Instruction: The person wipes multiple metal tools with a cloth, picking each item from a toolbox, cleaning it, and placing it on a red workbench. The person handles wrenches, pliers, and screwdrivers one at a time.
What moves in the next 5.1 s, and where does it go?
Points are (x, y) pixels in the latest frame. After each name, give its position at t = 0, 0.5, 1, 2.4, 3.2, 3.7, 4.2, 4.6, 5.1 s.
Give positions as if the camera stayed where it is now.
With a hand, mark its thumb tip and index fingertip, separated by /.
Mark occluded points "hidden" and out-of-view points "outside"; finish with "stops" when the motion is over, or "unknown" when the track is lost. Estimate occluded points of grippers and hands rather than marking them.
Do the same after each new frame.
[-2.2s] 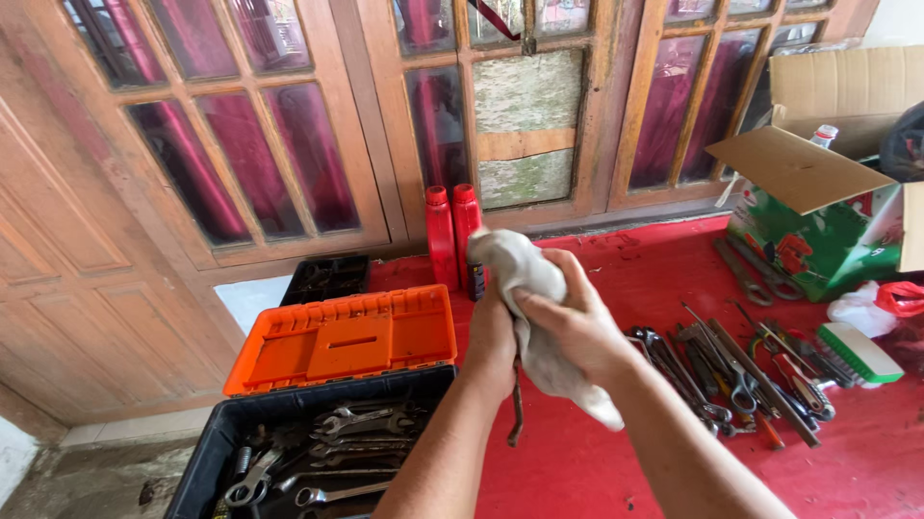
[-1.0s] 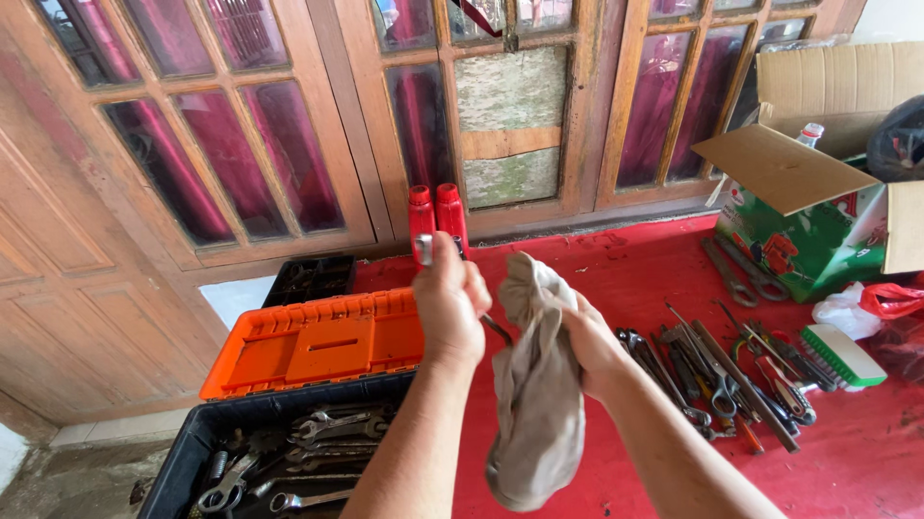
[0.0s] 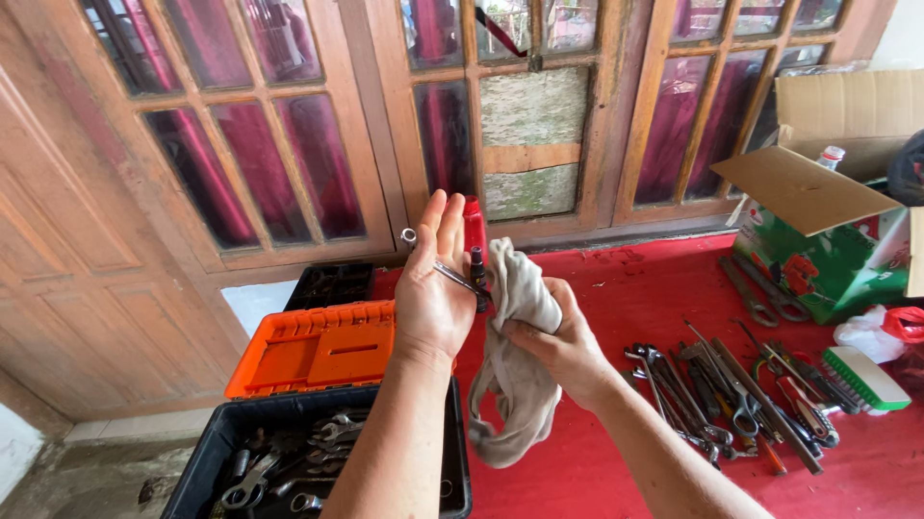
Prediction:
grey wiping cloth: (517, 353) (522, 378) (519, 425) (473, 432) (678, 417) (661, 409) (563, 373) (476, 415) (495, 347)
slim ring wrench: (450, 274) (456, 316) (408, 360) hidden hidden hidden hidden hidden hidden
flat dark metal file: (632, 400) (632, 400) (632, 400) (632, 400) (597, 405) (578, 408) (546, 312) (425, 295) (438, 299)
left hand: (417, 226)/(443, 194) (379, 247)/(394, 296) (327, 302)/(349, 324) (434, 357)/(452, 374) (611, 399)/(591, 379) (584, 382)/(576, 393) (535, 309)/(566, 305) (409, 267)/(426, 263) (459, 261)/(497, 250)
right hand: (508, 319)/(520, 281) (517, 295)/(509, 298) (463, 389)/(468, 359) (430, 361)/(453, 342) (667, 350)/(665, 351) (656, 344)/(648, 346) (541, 286)/(559, 279) (461, 348)/(466, 334) (473, 242)/(485, 236)

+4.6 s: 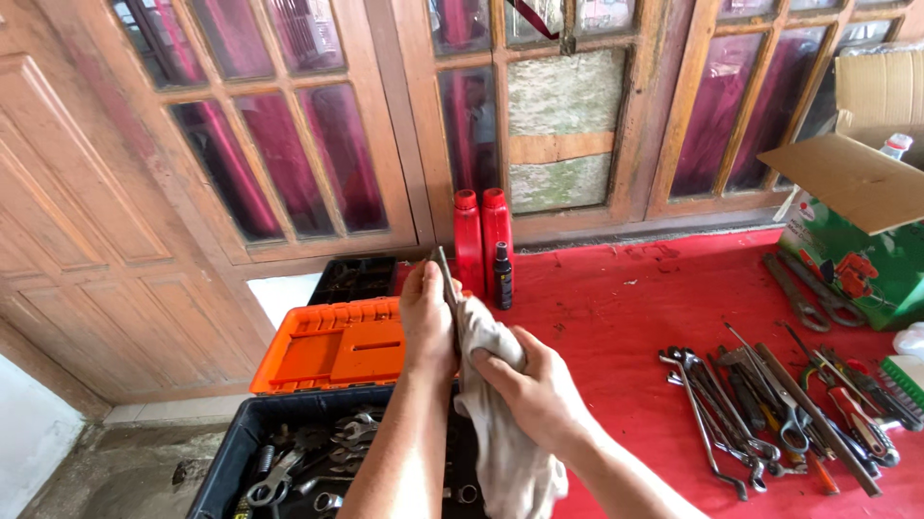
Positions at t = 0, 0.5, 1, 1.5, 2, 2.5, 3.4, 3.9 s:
grey wiping cloth: (501, 418) (522, 348) (485, 414) (535, 356) (527, 400) (479, 508) (541, 474) (710, 455)
flat dark metal file: (449, 291) (460, 297) (473, 303) (486, 310) (454, 351) (392, 478) hidden hidden
left hand: (432, 262)/(449, 258) (485, 258)/(525, 245) (423, 247)/(441, 262) (481, 281)/(497, 296) (459, 343)/(461, 345) (392, 477)/(398, 461) (487, 408)/(479, 407) (677, 411)/(660, 401)
right hand: (487, 348)/(491, 333) (500, 237)/(513, 231) (457, 354)/(475, 317) (522, 269)/(548, 244) (492, 329)/(496, 307) (430, 472)/(431, 428) (509, 407)/(520, 374) (707, 385)/(703, 387)

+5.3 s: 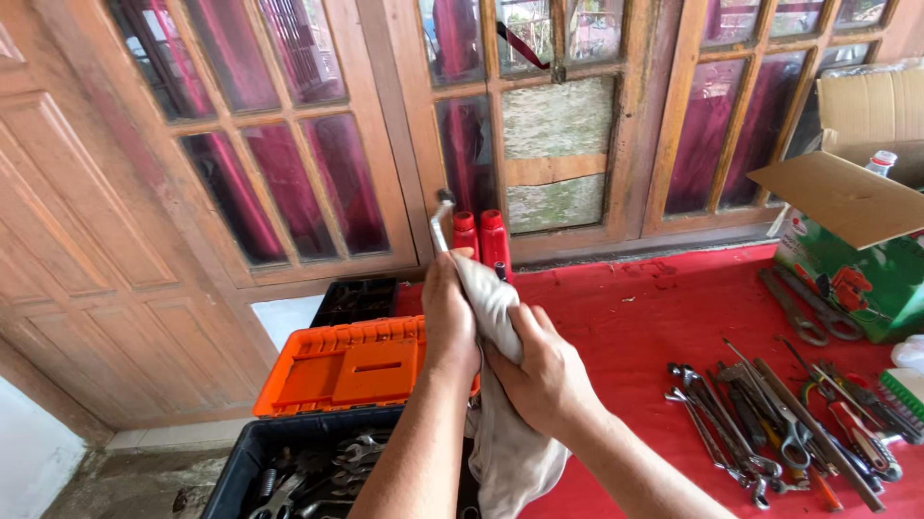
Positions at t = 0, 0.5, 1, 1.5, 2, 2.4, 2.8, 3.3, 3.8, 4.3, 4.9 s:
grey wiping cloth: (508, 411) (491, 410) (568, 347) (588, 384) (571, 399) (580, 394) (601, 393) (545, 430) (551, 441) (542, 434) (559, 419)
long offset ring wrench: (445, 252) (382, 265) (535, 418) (525, 411) (518, 407) (512, 386) (577, 333) (473, 268) (498, 282) (500, 348) (498, 325)
left hand: (441, 254)/(466, 249) (370, 246)/(414, 261) (536, 295)/(553, 335) (541, 306)/(545, 358) (540, 329)/(545, 326) (519, 293)/(528, 327) (573, 309)/(585, 349) (453, 224)/(480, 268) (486, 240)/(505, 295) (423, 222)/(457, 283) (476, 255)/(499, 276)
right hand: (493, 350)/(506, 309) (479, 345)/(485, 329) (529, 271)/(542, 222) (566, 236)/(557, 239) (526, 285)/(528, 279) (605, 275)/(582, 271) (580, 262)/(578, 262) (506, 306)/(512, 305) (536, 314)/(519, 325) (523, 364)/(516, 345) (526, 319)/(523, 314)

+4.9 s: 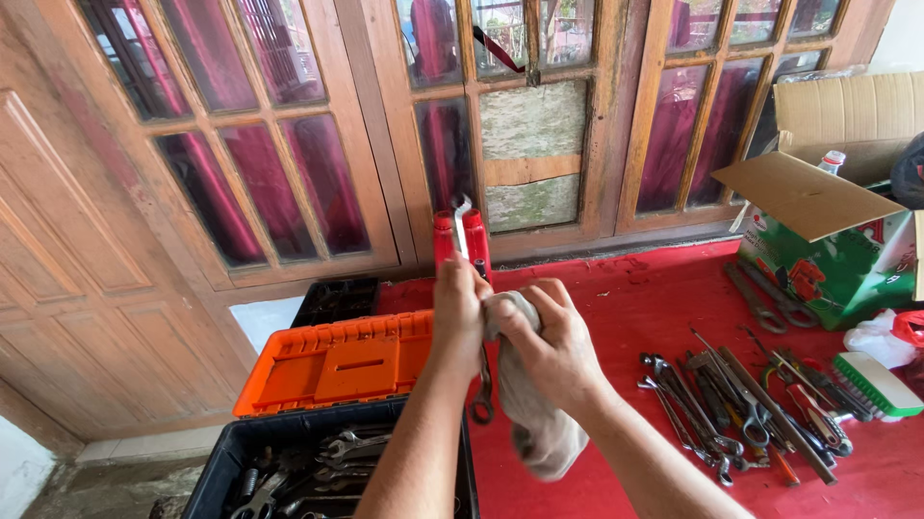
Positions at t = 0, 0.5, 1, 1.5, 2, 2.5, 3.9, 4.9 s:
grey wiping cloth: (534, 401) (588, 345) (502, 413) (524, 435) (495, 491) (541, 467) (718, 385) (622, 443)
long offset ring wrench: (474, 310) (541, 316) (426, 270) (411, 325) (365, 468) (380, 507) hidden hidden
small offset ring wrench: (670, 415) (670, 415) (670, 415) (670, 415) (670, 415) (670, 415) (648, 399) (563, 387)
left hand: (453, 249)/(475, 269) (534, 313)/(537, 350) (394, 259)/(441, 280) (349, 286)/(383, 306) (320, 468)/(313, 468) (318, 517)/(320, 510) (651, 418)/(644, 414) (565, 392)/(556, 397)
right hand: (501, 307)/(499, 303) (540, 223)/(556, 228) (474, 311)/(479, 284) (478, 381)/(479, 357) (445, 480)/(437, 458) (465, 498)/(438, 495) (717, 336)/(726, 347) (603, 385)/(622, 369)

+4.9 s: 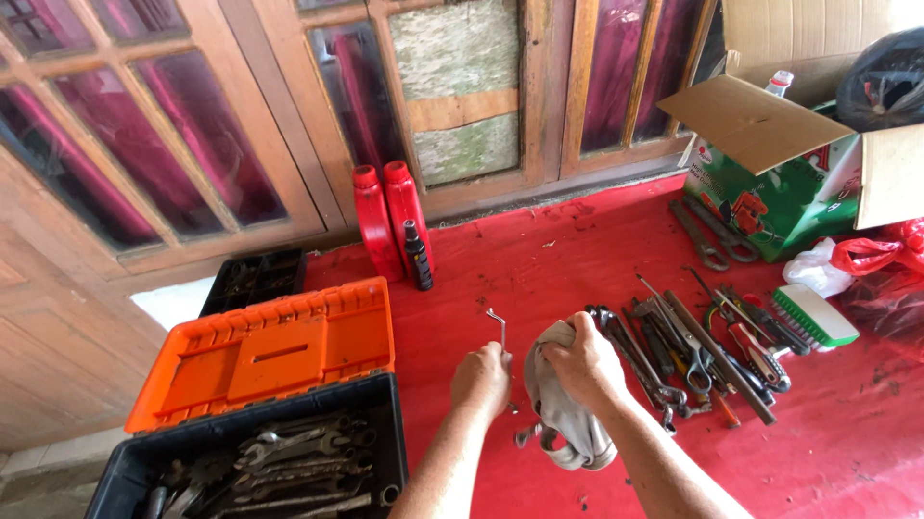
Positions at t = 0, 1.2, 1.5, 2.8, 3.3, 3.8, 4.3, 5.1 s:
grey wiping cloth: (566, 404) (504, 313) (422, 310) (473, 332) (462, 401) (436, 386) (424, 426) (432, 496)
small offset ring wrench: (504, 353) (439, 291) (360, 251) (368, 317) (361, 317) (356, 317) (332, 394) (336, 495)
left hand: (509, 355)/(500, 361) (441, 281)/(451, 329) (361, 255)/(401, 222) (313, 214)/(336, 270) (412, 229)/(415, 293) (300, 238)/(322, 280) (331, 379)/(332, 381) (300, 507)/(298, 494)
right hand: (546, 346)/(566, 327) (540, 217)/(507, 249) (407, 305)/(409, 259) (434, 339)/(437, 284) (470, 288)/(456, 288) (412, 347)/(427, 301) (380, 373)/(396, 359) (370, 482)/(371, 441)

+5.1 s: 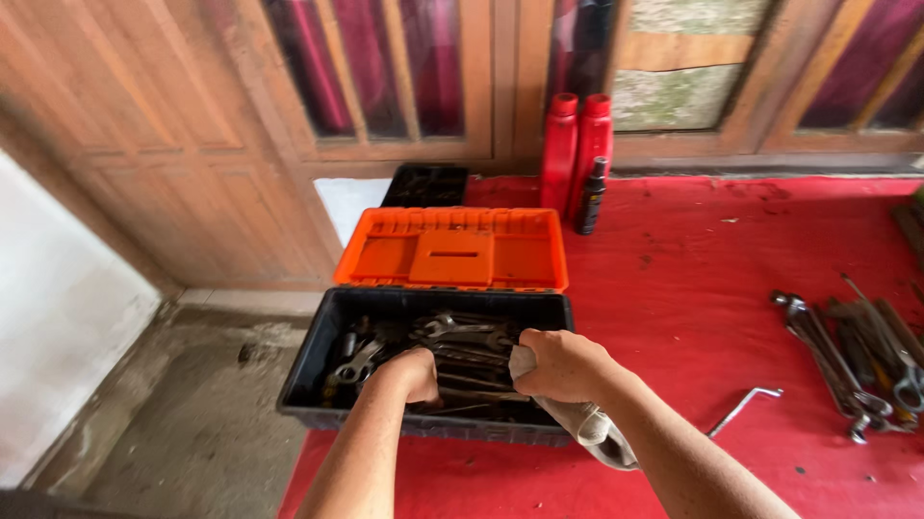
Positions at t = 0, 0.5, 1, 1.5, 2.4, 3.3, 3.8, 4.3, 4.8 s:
grey wiping cloth: (580, 418) (787, 415) (796, 407) (812, 256) (711, 269) (665, 326) (723, 312) (703, 353) (602, 400)
thin shiny offset ring wrench: (733, 412) (733, 412) (914, 292) outside (812, 193) outside (791, 226) (695, 258) (494, 341)
left hand: (432, 392)/(429, 382) (682, 396)/(672, 395) (741, 338)/(754, 340) (756, 272)/(772, 298) (656, 236)/(679, 235) (688, 177)/(690, 249) (565, 150)/(605, 206) (519, 181)/(556, 231) (462, 319)/(461, 329)
right hand: (525, 387)/(525, 355) (741, 348)/(762, 329) (766, 324)/(775, 307) (852, 179)/(823, 169) (706, 197)/(707, 187) (683, 227)/(677, 218) (696, 256)/(681, 236) (661, 284)/(645, 254) (539, 343)/(535, 334)

